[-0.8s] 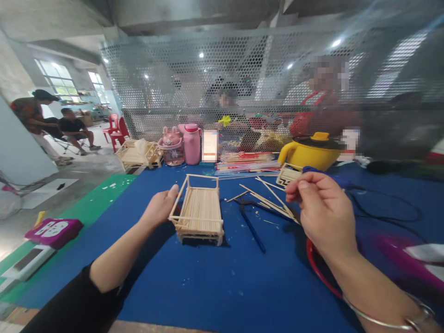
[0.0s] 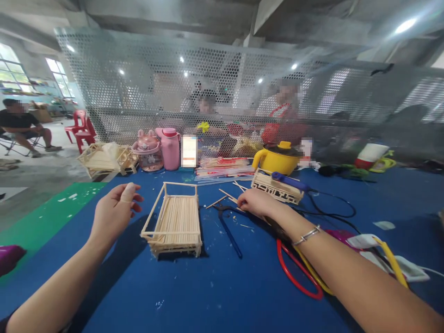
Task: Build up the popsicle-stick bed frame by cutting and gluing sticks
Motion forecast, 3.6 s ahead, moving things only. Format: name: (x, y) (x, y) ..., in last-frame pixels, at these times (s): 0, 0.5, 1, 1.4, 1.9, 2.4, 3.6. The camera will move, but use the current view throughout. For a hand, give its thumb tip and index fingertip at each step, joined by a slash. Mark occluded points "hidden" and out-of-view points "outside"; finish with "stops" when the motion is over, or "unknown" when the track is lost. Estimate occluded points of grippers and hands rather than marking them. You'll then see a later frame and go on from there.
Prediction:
wooden stick bed frame: (176, 222) (176, 222) (176, 222) (176, 222) (178, 221) (183, 215) (199, 220)
short wooden stick piece: hidden hidden (221, 222) (205, 262) (210, 265) (227, 239) hidden
left hand: (137, 183)/(141, 189) (142, 188)/(148, 194) (154, 195)/(157, 206) (158, 198)/(161, 207) (169, 212)/(167, 216) (171, 207)/(169, 204) (179, 225)/(183, 209)
right hand: (238, 204)/(240, 204) (231, 206)/(232, 203) (220, 226)/(219, 219) (201, 268)/(196, 263) (208, 266)/(202, 264) (226, 244)/(222, 230) (189, 258)/(190, 266)

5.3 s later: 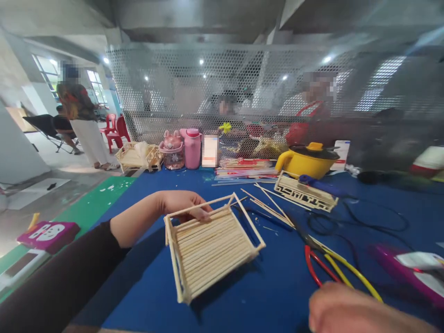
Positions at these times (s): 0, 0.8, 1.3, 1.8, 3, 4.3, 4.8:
wooden stick bed frame: (210, 248) (215, 241) (215, 241) (215, 241) (215, 241) (214, 247) (217, 241)
short wooden stick piece: hidden hidden (198, 206) (167, 268) (212, 236) (195, 211) (197, 209)
left hand: (210, 220)/(215, 225) (212, 189)/(212, 198) (190, 209)/(191, 211) (162, 255)/(166, 261) (211, 240)/(203, 241) (198, 218)/(197, 215) (197, 213)/(193, 217)

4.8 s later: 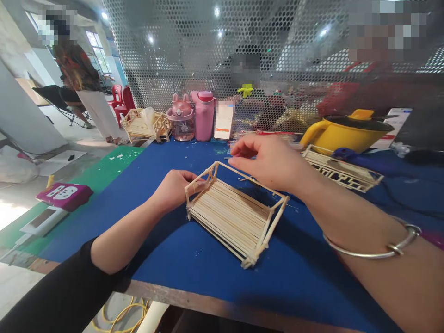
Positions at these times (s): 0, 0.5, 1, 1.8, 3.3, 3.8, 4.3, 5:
short wooden stick piece: (210, 179) (211, 177) (210, 177) hidden (179, 156) (169, 185) (175, 208) (178, 206)
blue hot glue gun: (361, 159) (361, 159) (361, 159) (361, 159) (355, 155) outside (270, 177) (244, 172)
left hand: (210, 183)/(205, 188) (211, 184)/(205, 187) (211, 184)/(205, 188) (210, 186)/(204, 190) (190, 159)/(183, 165) (174, 183)/(177, 193) (184, 209)/(189, 212) (182, 209)/(188, 212)
right hand: (230, 159)/(232, 157) (220, 175)/(210, 165) (213, 172)/(210, 170) (221, 165)/(218, 156) (349, 152)/(355, 157) (399, 121)/(396, 126) (283, 188)/(259, 167) (252, 182)/(235, 168)

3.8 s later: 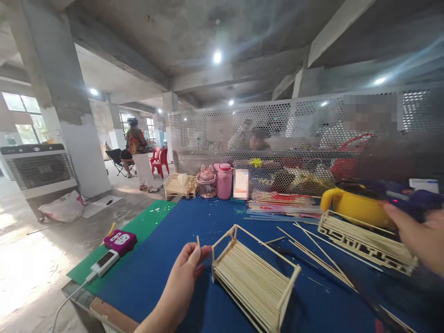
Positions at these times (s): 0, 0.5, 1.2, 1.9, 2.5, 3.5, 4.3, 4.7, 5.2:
short wooden stick piece: (198, 243) (202, 264) (204, 263) (207, 267) (207, 267) (207, 268) (207, 267) (208, 267) (204, 266)
blue hot glue gun: (413, 201) (275, 247) (249, 239) (247, 242) (246, 241) (246, 241) (252, 237) (255, 239) (250, 238)
left hand: (203, 242)/(203, 250) (209, 265)/(212, 270) (208, 266)/(211, 271) (210, 270)/(213, 277) stops
right hand: (374, 206)/(379, 208) (281, 256)/(262, 236) (260, 248)/(246, 234) (257, 252)/(257, 253) (255, 251)/(254, 249) (255, 251)/(254, 249) (261, 248)/(259, 244) (263, 248)/(260, 244) (263, 249)/(256, 245)

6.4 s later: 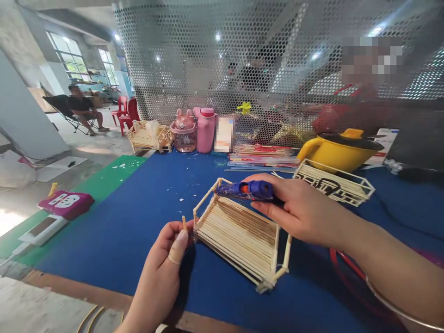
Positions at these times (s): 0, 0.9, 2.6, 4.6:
left hand: (187, 226)/(192, 229) (187, 226)/(192, 230) (187, 223)/(190, 233) (188, 235)/(184, 237)

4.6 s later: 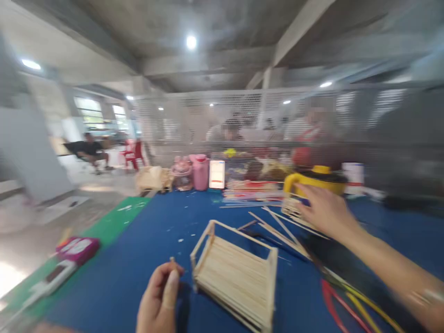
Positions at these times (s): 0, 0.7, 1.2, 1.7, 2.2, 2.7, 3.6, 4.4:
wooden stick bed frame: (234, 276) (234, 276) (236, 270) (234, 276) (231, 277) (231, 277) (237, 297) (234, 292)
short wooden stick piece: (172, 264) (207, 276) (215, 243) (208, 238) (205, 243) (249, 245) (221, 246) (220, 248)
left hand: (181, 273)/(178, 277) (200, 283)/(204, 283) (201, 271)/(195, 249) (204, 272)/(204, 264) (198, 246)/(201, 247) (203, 269)/(208, 256) (221, 248)/(226, 246) (222, 248)/(222, 246)

